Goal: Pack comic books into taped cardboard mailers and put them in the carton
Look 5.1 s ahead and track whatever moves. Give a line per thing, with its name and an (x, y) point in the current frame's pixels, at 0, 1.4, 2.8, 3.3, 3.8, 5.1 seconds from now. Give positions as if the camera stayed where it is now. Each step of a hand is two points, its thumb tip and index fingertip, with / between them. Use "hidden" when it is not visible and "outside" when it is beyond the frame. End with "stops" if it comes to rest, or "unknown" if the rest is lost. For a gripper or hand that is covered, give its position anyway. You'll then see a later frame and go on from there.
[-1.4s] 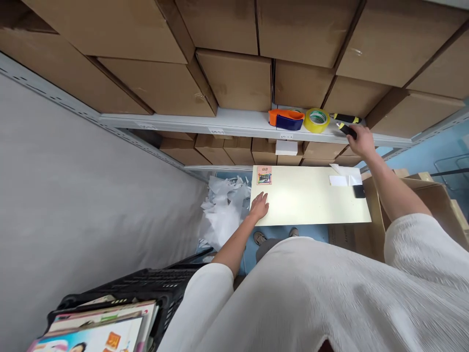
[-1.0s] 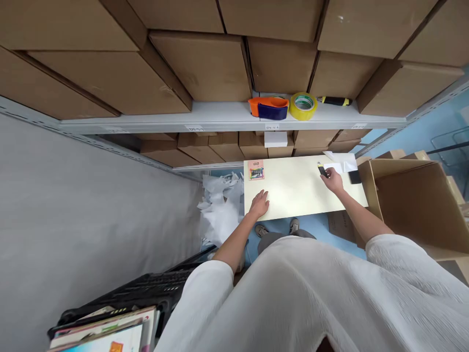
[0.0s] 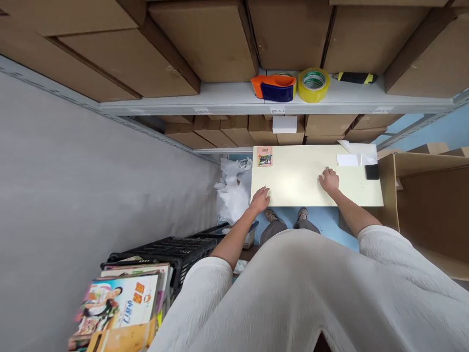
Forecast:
black and yellow utility knife: (327, 172) hidden hidden hidden (224, 200) (224, 200)
translucent white foam wrapping sheet: (234, 199) (194, 149) (185, 154) (188, 140) (204, 137) (274, 172)
left hand: (182, 194)/(183, 187) (148, 202)/(145, 198) (157, 203)/(154, 201) (144, 190)/(142, 187) (141, 180)/(137, 174) (164, 188)/(163, 187)
right hand: (235, 174)/(236, 172) (154, 182)/(153, 182) (152, 189)/(154, 190) (139, 173)/(141, 175) (139, 163)/(145, 166) (190, 193)/(192, 189)

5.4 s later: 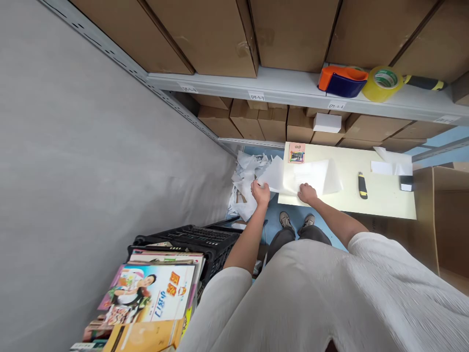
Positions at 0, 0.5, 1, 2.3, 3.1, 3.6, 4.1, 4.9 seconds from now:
translucent white foam wrapping sheet: (299, 177) (299, 185) (299, 198) (290, 210) (299, 207) (300, 206) (301, 207) (294, 203)
left hand: (179, 182)/(175, 177) (207, 190)/(210, 177) (206, 196)/(210, 184) (194, 187)/(194, 184) (203, 190)/(205, 178) (202, 192)/(206, 181) (208, 194)/(211, 185) (206, 194)/(209, 186)
right hand: (214, 190)/(215, 188) (217, 184)/(217, 185) (250, 182)/(250, 184) (219, 194)/(222, 185) (228, 195)/(230, 184) (238, 191)/(234, 185) (236, 189)/(235, 186) (215, 188)/(214, 180)

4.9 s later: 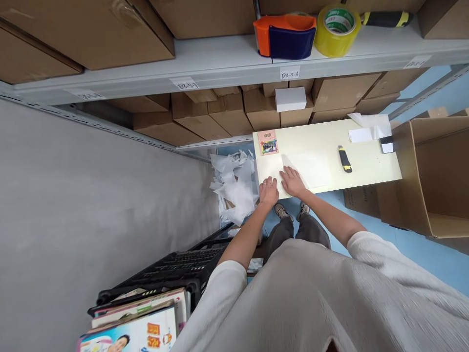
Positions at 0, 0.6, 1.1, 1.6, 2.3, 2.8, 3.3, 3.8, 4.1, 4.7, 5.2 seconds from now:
small pink comic book: (268, 143) (268, 143) (250, 132) (244, 126) (288, 149) (317, 163) (316, 162) (318, 162) (317, 161) (316, 160) (311, 157)
left hand: (190, 188)/(191, 178) (188, 184)/(189, 176) (184, 162)/(181, 151) (186, 163)/(182, 153) (193, 170)/(198, 162) (215, 178)/(216, 168) (214, 177)/(214, 170) (216, 178)/(218, 171) (219, 180)/(219, 171) (218, 180)/(219, 170) (213, 179)/(216, 163)
right hand: (197, 179)/(195, 170) (209, 173)/(210, 162) (194, 153)/(195, 149) unknown

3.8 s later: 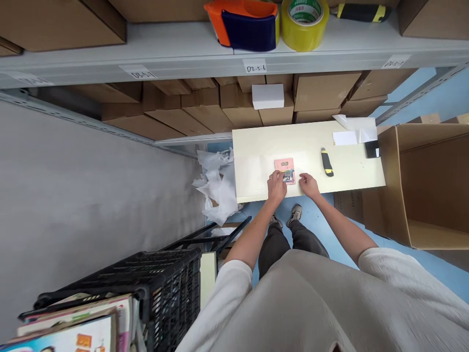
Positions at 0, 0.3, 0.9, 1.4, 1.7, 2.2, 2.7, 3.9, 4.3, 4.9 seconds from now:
black and yellow utility knife: (327, 163) (327, 163) (327, 163) (327, 163) (327, 163) (327, 163) (327, 163) (327, 163) (327, 163) (327, 151)
small pink comic book: (284, 171) (284, 171) (284, 171) (282, 167) (282, 168) (281, 170) (262, 166) (270, 170) (289, 156) (304, 154)
translucent white foam wrapping sheet: (268, 174) (269, 173) (267, 174) (262, 171) (262, 172) (261, 173) (250, 174) (255, 175) (265, 167) (271, 165)
left hand: (196, 181)/(199, 173) (200, 182)/(201, 173) (199, 182)/(200, 172) (194, 181)/(197, 164) (194, 183)/(200, 169) (200, 175)/(199, 169) (182, 173)/(183, 173) (183, 178)/(184, 169) (199, 171)/(201, 163) (208, 167)/(209, 160)
right hand: (216, 177)/(214, 173) (221, 172)/(224, 168) (207, 174)/(208, 166) (200, 179)/(196, 175) (208, 176)/(204, 170) (205, 167)/(204, 166) (186, 167)/(183, 168) (198, 172)/(197, 167) (213, 164)/(211, 160) (229, 159)/(229, 156)

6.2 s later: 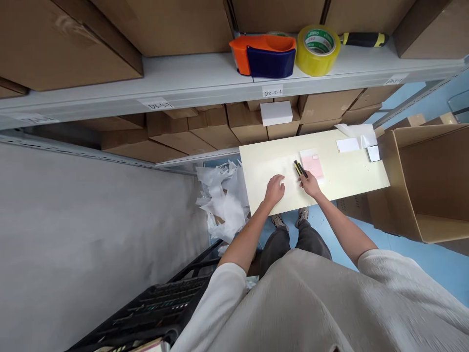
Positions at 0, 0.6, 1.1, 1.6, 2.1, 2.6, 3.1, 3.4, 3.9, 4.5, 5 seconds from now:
black and yellow utility knife: (301, 170) (290, 165) (286, 166) (286, 169) (289, 176) (291, 187) (295, 194) (297, 200) (299, 209) (303, 213) (317, 196)
translucent white foam wrapping sheet: (278, 175) (275, 176) (273, 176) (274, 177) (274, 180) (274, 182) (276, 184) (276, 185) stops
left hand: (196, 182)/(200, 176) (197, 170)/(199, 161) (197, 172)/(197, 159) (196, 171)/(196, 157) (195, 171)/(195, 156) (197, 176)/(195, 165) (198, 180)/(197, 170) (199, 185)/(197, 170) stops
right hand: (214, 172)/(214, 172) (206, 168)/(207, 169) (201, 171)/(203, 171) (202, 172)/(204, 171) (203, 178)/(206, 177) (206, 187)/(209, 186) (208, 194)/(211, 192) (210, 199)/(212, 197) (212, 207)/(214, 204) (215, 211)/(216, 208) (224, 191)/(222, 194)

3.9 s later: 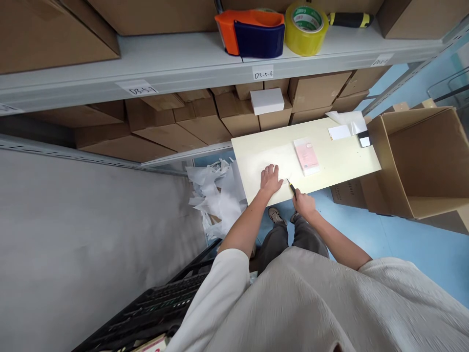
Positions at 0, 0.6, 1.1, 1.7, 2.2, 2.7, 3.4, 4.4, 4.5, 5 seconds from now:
black and yellow utility knife: (292, 190) (296, 193) (308, 175) (354, 140) (362, 52) (353, 39) (333, 33) stops
translucent white foam wrapping sheet: (270, 170) (272, 169) (273, 169) (283, 172) (281, 155) (277, 147) (262, 143) (252, 153) (251, 153) (247, 155)
left hand: (196, 177)/(193, 164) (196, 177)/(193, 163) (195, 177)/(192, 164) (192, 178)/(189, 164) (194, 178)/(187, 164) (194, 178)/(187, 163) (190, 161)/(184, 150) (192, 161)/(181, 150) unknown
right hand: (210, 195)/(211, 193) (212, 199)/(213, 196) (220, 177)/(219, 181) (259, 136)/(248, 132) (268, 55)/(263, 39) (265, 51)/(257, 34) (203, 160)/(197, 152) unknown

